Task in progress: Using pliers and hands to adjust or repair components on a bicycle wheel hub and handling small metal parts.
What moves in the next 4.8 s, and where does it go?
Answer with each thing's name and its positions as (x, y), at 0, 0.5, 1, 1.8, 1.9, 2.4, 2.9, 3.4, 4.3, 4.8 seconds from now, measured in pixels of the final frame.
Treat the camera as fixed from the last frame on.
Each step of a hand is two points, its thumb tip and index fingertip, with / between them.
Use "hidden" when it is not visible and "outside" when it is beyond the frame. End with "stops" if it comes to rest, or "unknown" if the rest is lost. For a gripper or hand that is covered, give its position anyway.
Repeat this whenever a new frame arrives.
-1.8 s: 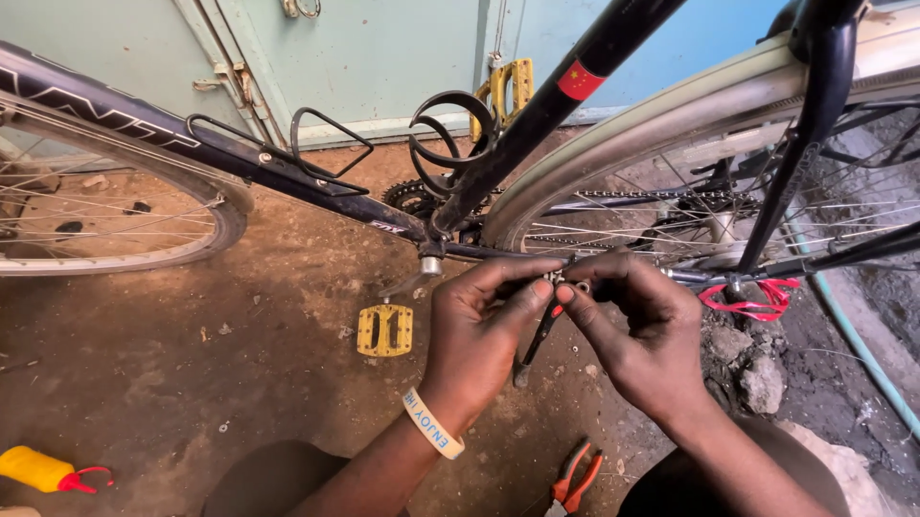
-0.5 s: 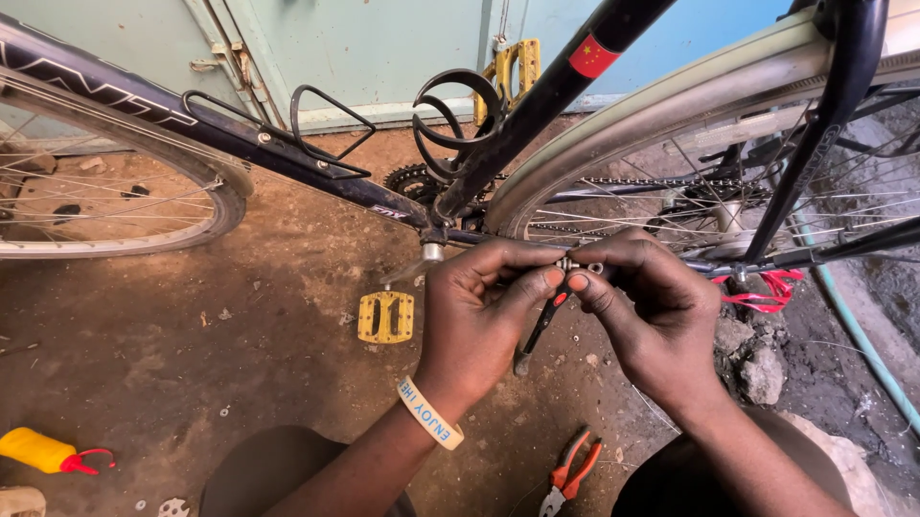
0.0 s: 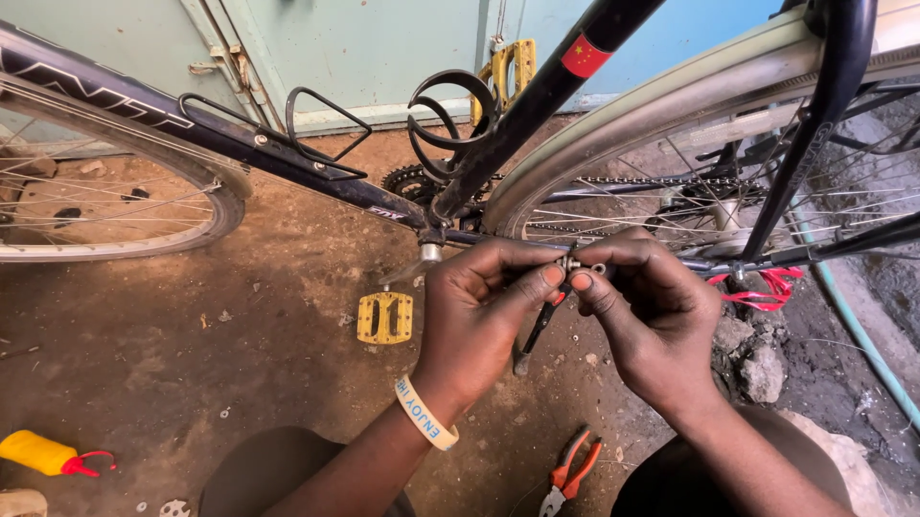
left hand: (560, 273)/(560, 258) (558, 271)/(558, 262) (558, 270)/(556, 268) (560, 274)/(558, 272) (558, 272)/(556, 272) (557, 273)/(553, 276) (559, 276)/(555, 272) (563, 278)/(556, 272) (557, 280)/(555, 268) (554, 271)/(549, 257)
right hand: (575, 280)/(580, 259) (575, 279)/(578, 257) (576, 282)/(579, 258) (578, 282)/(582, 262) (576, 283)/(581, 262) (574, 283)/(581, 263) (572, 287)/(580, 265) (580, 288)/(590, 267) (582, 290)/(592, 258) (591, 272)/(601, 235)

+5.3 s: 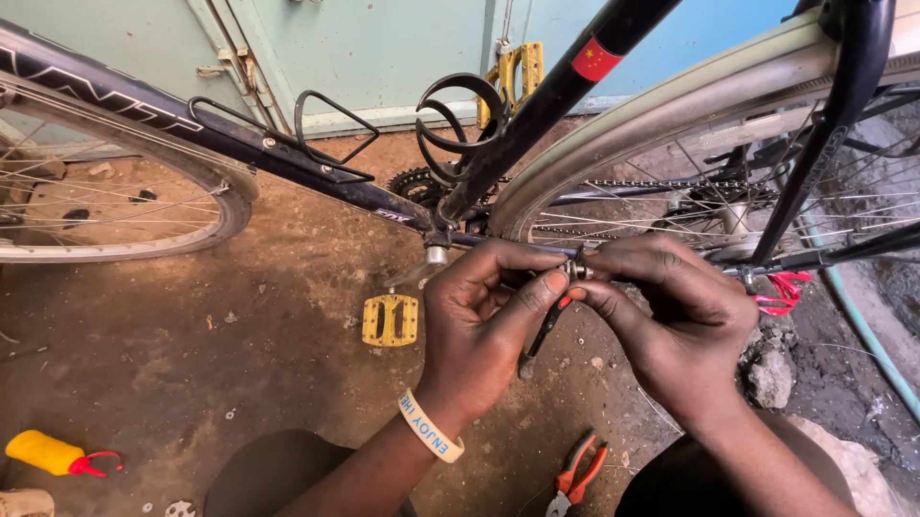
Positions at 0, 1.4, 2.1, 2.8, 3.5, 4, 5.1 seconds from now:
left hand: (559, 276)/(557, 265) (568, 280)/(567, 275) (563, 278)/(558, 270) (565, 281)/(565, 275) (562, 278)/(561, 275) (564, 279)/(562, 276) (585, 290)/(589, 268)
right hand: (578, 291)/(592, 264) (592, 285)/(592, 277) (586, 291)/(595, 267) (590, 292)/(594, 273) (585, 291)/(588, 273) (587, 291)/(593, 272) (606, 279)/(595, 301)

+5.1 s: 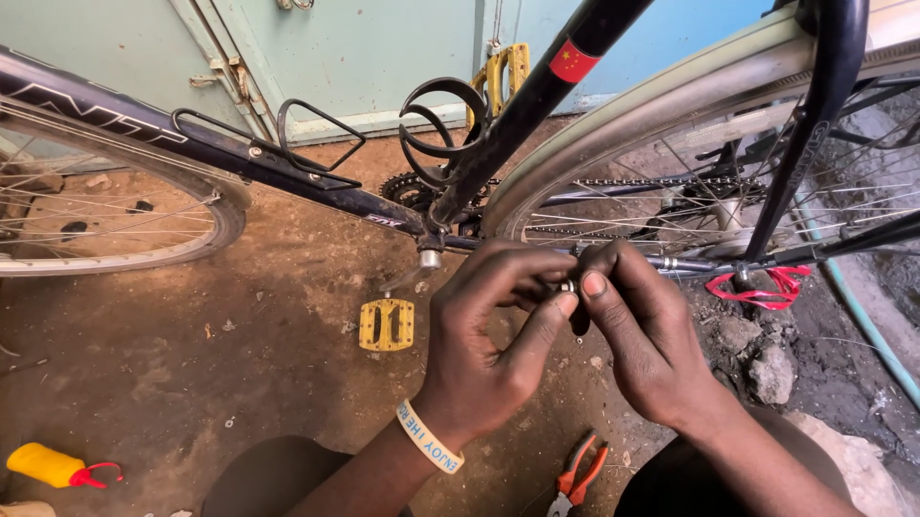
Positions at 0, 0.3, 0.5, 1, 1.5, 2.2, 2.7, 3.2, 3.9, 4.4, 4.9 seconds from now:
left hand: (566, 294)/(571, 272) (562, 286)/(565, 278) (554, 282)/(557, 277) (550, 277)/(554, 265) (550, 273)/(557, 270) (563, 282)/(567, 281) (553, 284)/(552, 270) (537, 278)/(539, 289) (565, 288)/(574, 280) (557, 284)/(557, 279) (554, 281)/(551, 268)
right hand: (590, 281)/(582, 304) (581, 289)/(578, 295) (577, 291)/(574, 282) (574, 294)/(580, 270) (575, 286)/(576, 277) (584, 291)/(588, 307) (581, 288)/(573, 274) (574, 290)/(571, 288) (580, 284)/(595, 307) (570, 285)/(567, 290) (568, 288)/(566, 272)

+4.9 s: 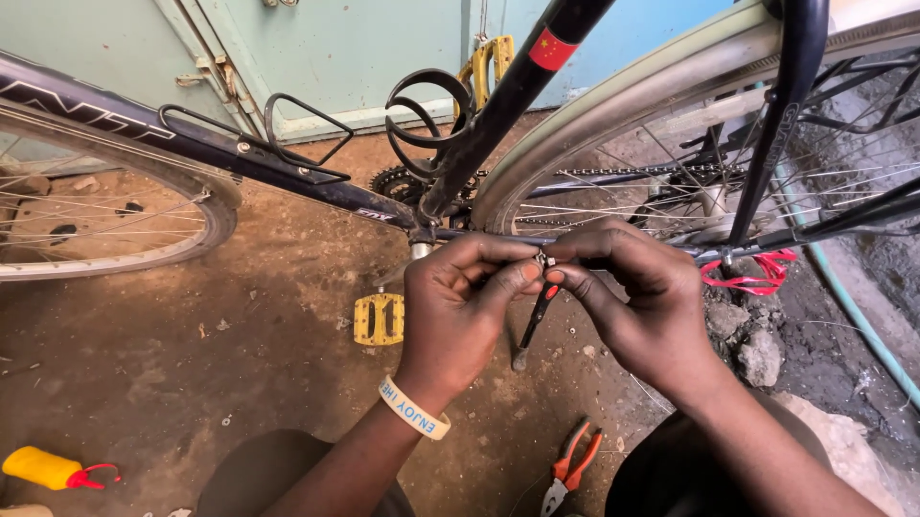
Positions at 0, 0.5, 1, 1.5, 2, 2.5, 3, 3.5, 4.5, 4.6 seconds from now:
small black bicycle part with metal bolt, nut and washers: (545, 260) (548, 267) (546, 267) (533, 265) (530, 280) (539, 269) (542, 271) (547, 271) (538, 276) (539, 273)
left hand: (539, 267)/(536, 254) (547, 272)/(546, 266) (544, 272)/(543, 264) (527, 264)/(531, 265) (511, 266)/(501, 316) (518, 260)/(514, 312) (524, 263)/(515, 308) (531, 269)/(518, 312) (520, 258)/(514, 318) (525, 261)/(518, 316)
right hand: (553, 273)/(550, 258) (553, 272)/(559, 280) (554, 270)/(556, 280) (547, 273)/(550, 272) (538, 294)/(537, 278) (546, 283)/(554, 266) stops

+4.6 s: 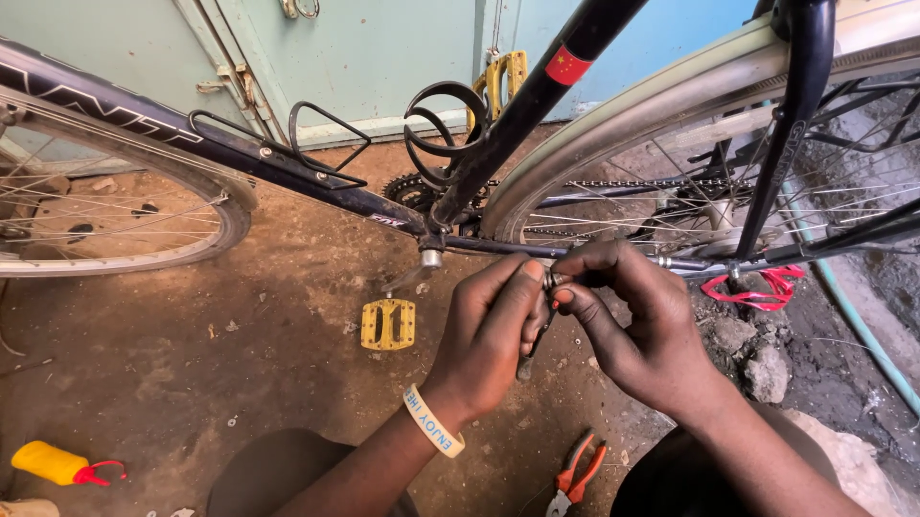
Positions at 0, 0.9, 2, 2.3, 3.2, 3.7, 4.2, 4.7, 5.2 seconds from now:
right hand: (561, 292)/(565, 280) (562, 294)/(561, 283) (564, 294)/(563, 280) (560, 294)/(560, 280) (571, 295)/(570, 308) (556, 299)/(554, 296) (549, 297)/(551, 281) (555, 300)/(553, 286) (559, 300)/(561, 296)

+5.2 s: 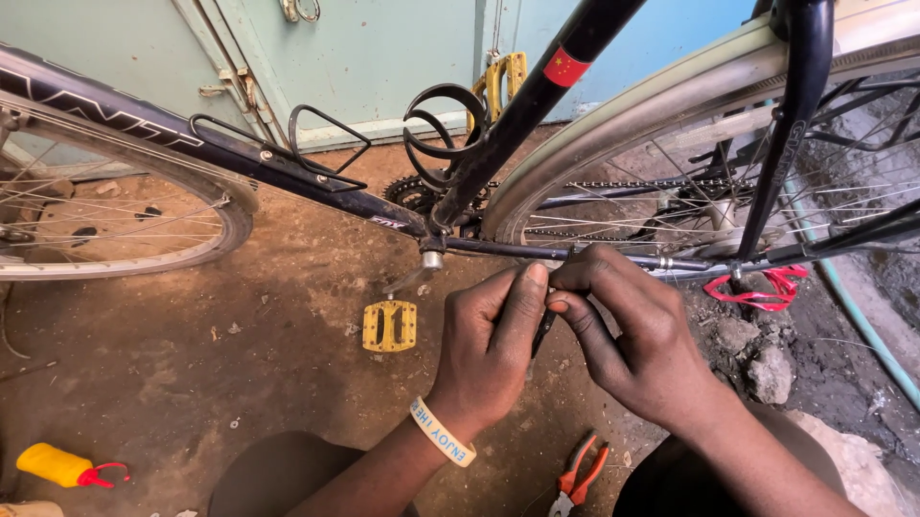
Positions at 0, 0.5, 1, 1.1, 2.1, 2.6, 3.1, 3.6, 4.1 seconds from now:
left hand: (538, 270)/(523, 332) (529, 267)/(518, 330) (527, 264)/(507, 337) (528, 264)/(511, 339) (531, 273)/(522, 344) (522, 263)/(513, 330) (530, 268)/(519, 331) (538, 276)/(524, 339) (540, 283)/(547, 338)
right hand: (556, 300)/(558, 296) (549, 301)/(549, 287) (547, 303)/(548, 296) (548, 306)/(548, 292) (556, 305)/(556, 303) (545, 300)/(545, 291) (546, 302)/(545, 291) (554, 303)/(560, 308) (560, 306)/(563, 322)

